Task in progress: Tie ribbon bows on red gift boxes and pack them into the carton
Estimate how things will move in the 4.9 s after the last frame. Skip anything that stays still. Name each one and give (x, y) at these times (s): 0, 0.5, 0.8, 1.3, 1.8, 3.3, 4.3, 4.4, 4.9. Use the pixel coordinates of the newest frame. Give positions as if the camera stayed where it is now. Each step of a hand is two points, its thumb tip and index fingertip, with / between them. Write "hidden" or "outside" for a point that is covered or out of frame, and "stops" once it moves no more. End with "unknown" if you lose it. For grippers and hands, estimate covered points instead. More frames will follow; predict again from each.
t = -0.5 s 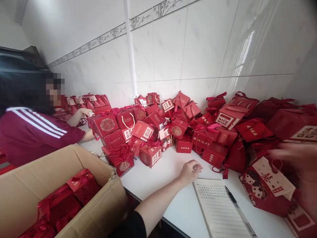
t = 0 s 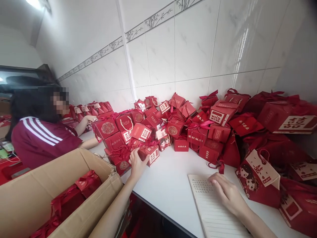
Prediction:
small red gift box with ribbon: (149, 154) (150, 153) (154, 155) (206, 151) (203, 159) (207, 159) (212, 166) stops
left hand: (147, 155)/(140, 148) (151, 155)/(142, 147) (155, 159)/(147, 150) (201, 164)/(192, 143) (202, 169)/(193, 146) (201, 161)/(196, 149) (204, 168)/(199, 162) (205, 168)/(198, 165) (203, 161)/(200, 163)
right hand: (214, 178)/(211, 184) (212, 179)/(213, 188) (209, 180)/(210, 190) (230, 165)/(222, 174) (224, 162)/(224, 170) (226, 164)/(225, 162) (232, 165)/(224, 161) (230, 164)/(224, 165) (231, 162)/(228, 163)

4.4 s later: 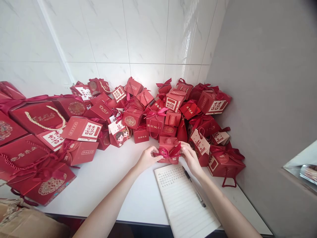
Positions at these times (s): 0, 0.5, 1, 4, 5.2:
small red gift box with ribbon: (168, 152) (170, 151) (169, 149) (161, 153) (158, 154)
left hand: (162, 156)/(157, 155) (161, 151)/(158, 152) (158, 147)/(157, 149) (137, 140)/(139, 143) (140, 140)/(141, 144)
right hand: (181, 147)/(177, 149) (182, 145)/(180, 146) (185, 143)/(185, 148) outside (179, 226)/(176, 234)

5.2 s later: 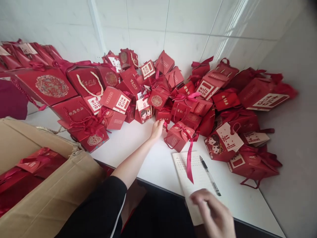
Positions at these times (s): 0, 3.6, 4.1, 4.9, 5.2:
lined notebook: (195, 180) (126, 142) (126, 142) (127, 138) (127, 138)
black pen: (210, 175) (124, 132) (125, 133) (148, 133) (148, 133)
left hand: (164, 119)/(164, 123) (122, 137)/(122, 133) (122, 136)/(122, 133) (182, 122)/(175, 126) (179, 129)/(173, 133)

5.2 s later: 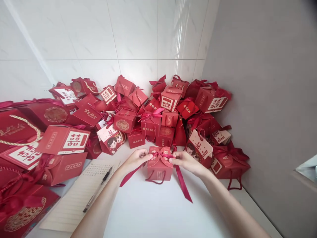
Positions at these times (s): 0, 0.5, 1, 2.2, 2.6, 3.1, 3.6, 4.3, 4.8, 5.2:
small red gift box with ribbon: (159, 165) (161, 166) (161, 167) (155, 179) (155, 177) (157, 174) (160, 175) stops
left hand: (153, 154)/(147, 160) (151, 156)/(143, 162) (143, 148)/(140, 153) (149, 122)/(157, 120) (139, 115)/(135, 133) (158, 166)/(146, 165) (152, 166)/(150, 166) (148, 175)/(145, 177) (148, 174)/(141, 174) (147, 173)/(137, 172)
right hand: (168, 160)/(174, 165) (173, 151)/(174, 158) (178, 151)/(178, 157) (180, 113)/(163, 126) (185, 113)/(185, 137) (166, 161)/(176, 163) (174, 164)/(175, 164) (176, 167)/(184, 172) (176, 171)/(184, 176) (177, 171)/(183, 177)

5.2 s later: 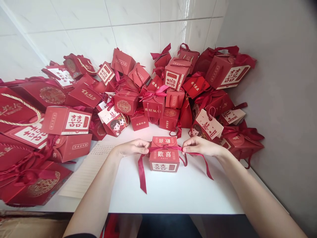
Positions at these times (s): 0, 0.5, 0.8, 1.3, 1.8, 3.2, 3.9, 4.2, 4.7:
left hand: (151, 152)/(141, 151) (153, 161)/(147, 161) (151, 151)/(142, 155) (152, 153)/(147, 156) (153, 153)/(150, 157) (153, 145)/(156, 146) (153, 148)/(151, 153) (156, 140)/(161, 140) (164, 139)/(162, 139)
right hand: (182, 150)/(187, 156) (181, 145)/(186, 151) (183, 144)/(188, 149) (182, 147)/(189, 152) (182, 147)/(188, 151) (167, 142)/(160, 140) (165, 143)/(163, 143) (165, 143)/(162, 142) (163, 146)/(162, 141)

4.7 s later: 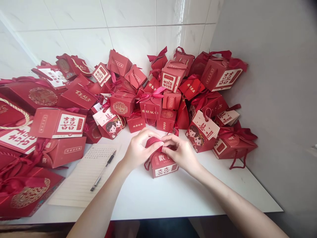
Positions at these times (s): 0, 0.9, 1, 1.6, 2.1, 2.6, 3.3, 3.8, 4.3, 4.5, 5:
left hand: (162, 141)/(160, 141) (163, 147)/(161, 144) (163, 145)/(160, 144) (165, 143)/(162, 145) (163, 142)/(160, 145) (161, 143)/(157, 146) (155, 151)/(151, 153) (160, 148)/(153, 154) stops
right hand: (161, 148)/(160, 143) (166, 144)/(170, 146) (166, 144)/(170, 146) (170, 143)/(171, 146) (169, 152)/(168, 151) (176, 145)/(173, 150) (179, 146)/(180, 149) (173, 153)/(187, 157) (172, 149)/(177, 154) (170, 151)/(176, 151) (173, 144)/(175, 142)

